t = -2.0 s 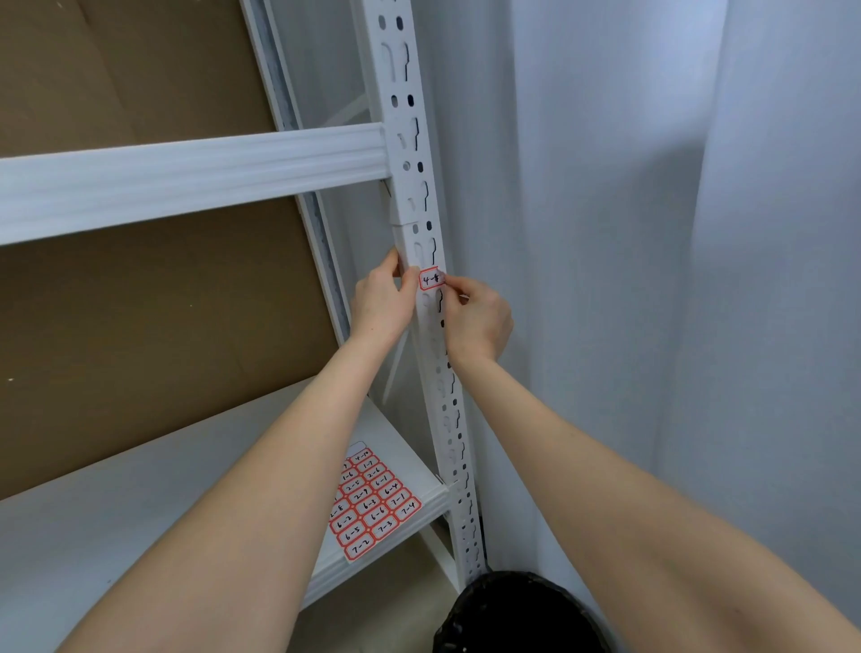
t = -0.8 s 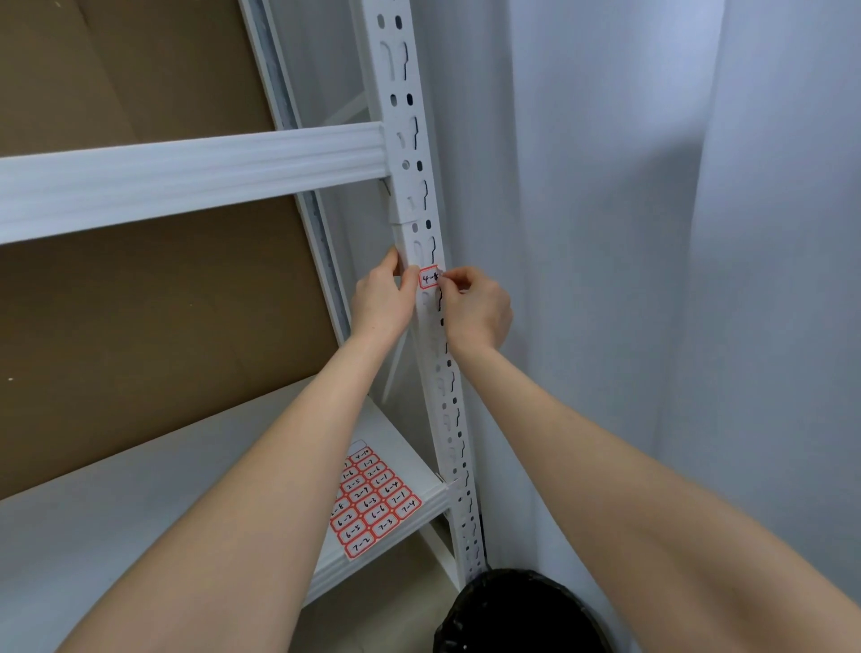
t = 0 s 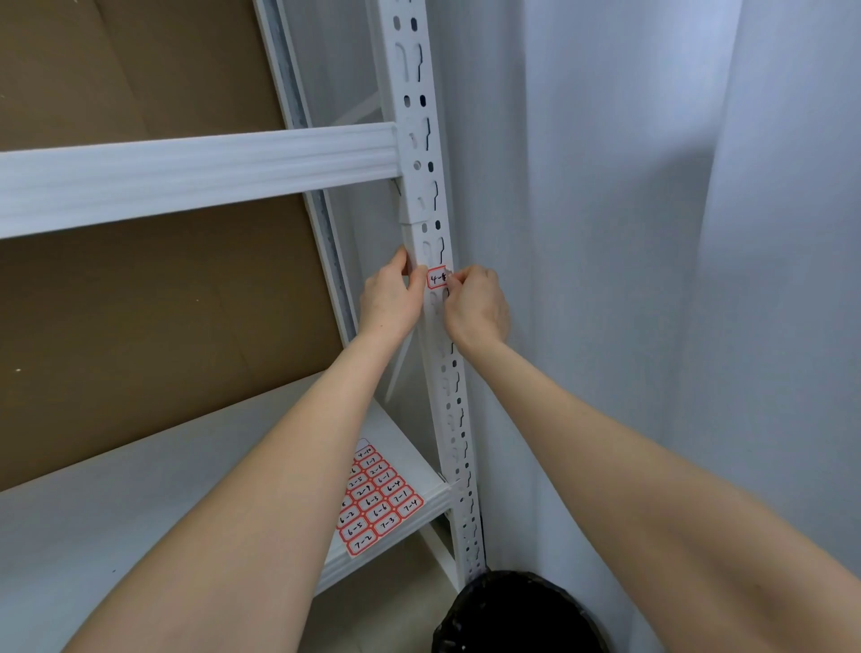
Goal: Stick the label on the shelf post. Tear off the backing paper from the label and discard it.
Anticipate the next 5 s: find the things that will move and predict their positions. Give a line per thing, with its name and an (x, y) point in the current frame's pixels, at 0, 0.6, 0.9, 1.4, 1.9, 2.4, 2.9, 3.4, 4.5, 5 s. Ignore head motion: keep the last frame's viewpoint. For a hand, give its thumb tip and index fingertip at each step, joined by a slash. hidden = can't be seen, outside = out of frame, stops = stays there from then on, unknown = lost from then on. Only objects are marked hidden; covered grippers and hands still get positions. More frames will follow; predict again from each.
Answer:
tiny scrap of label paper: hidden hidden hidden hidden hidden (457, 278) (462, 289) (474, 334) (503, 478) (510, 554)
left hand: (420, 261)/(422, 251) (420, 260)/(420, 250) (419, 259)/(419, 250) (419, 261)/(422, 253) (421, 260)/(423, 252) (420, 265)/(426, 263) (456, 284)/(458, 284) (464, 333)/(470, 336) (494, 475)/(498, 483) (477, 519)/(471, 518)
right hand: (455, 272)/(455, 280) (457, 274)/(454, 283) (457, 272)/(453, 286) (453, 281)/(449, 290) (452, 283)/(446, 291) (471, 274)/(462, 287) (464, 289)/(463, 297) (476, 339)/(477, 349) (502, 475)/(502, 478) (518, 554)/(516, 556)

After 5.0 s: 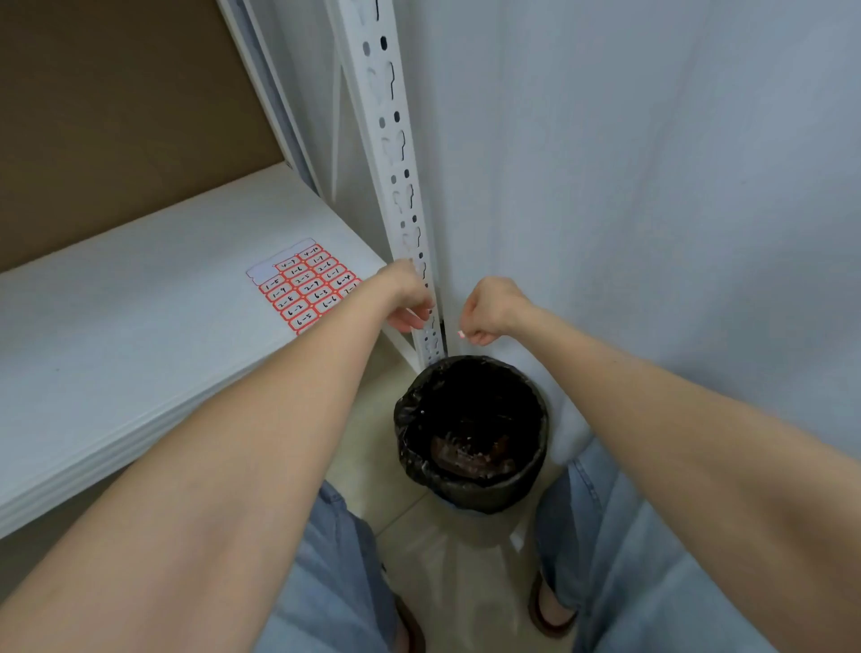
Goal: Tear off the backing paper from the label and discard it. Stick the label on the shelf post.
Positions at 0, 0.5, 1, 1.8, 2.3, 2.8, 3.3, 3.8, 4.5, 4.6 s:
tiny scrap of label paper: (461, 334) (456, 353) hidden hidden hidden hidden hidden hidden hidden hidden
left hand: (429, 304)/(424, 305) (424, 304)/(425, 303) (422, 227)/(432, 243) outside outside outside outside outside outside outside
right hand: (470, 332)/(468, 335) (465, 331)/(461, 334) (429, 238)/(435, 242) outside outside outside outside outside outside outside

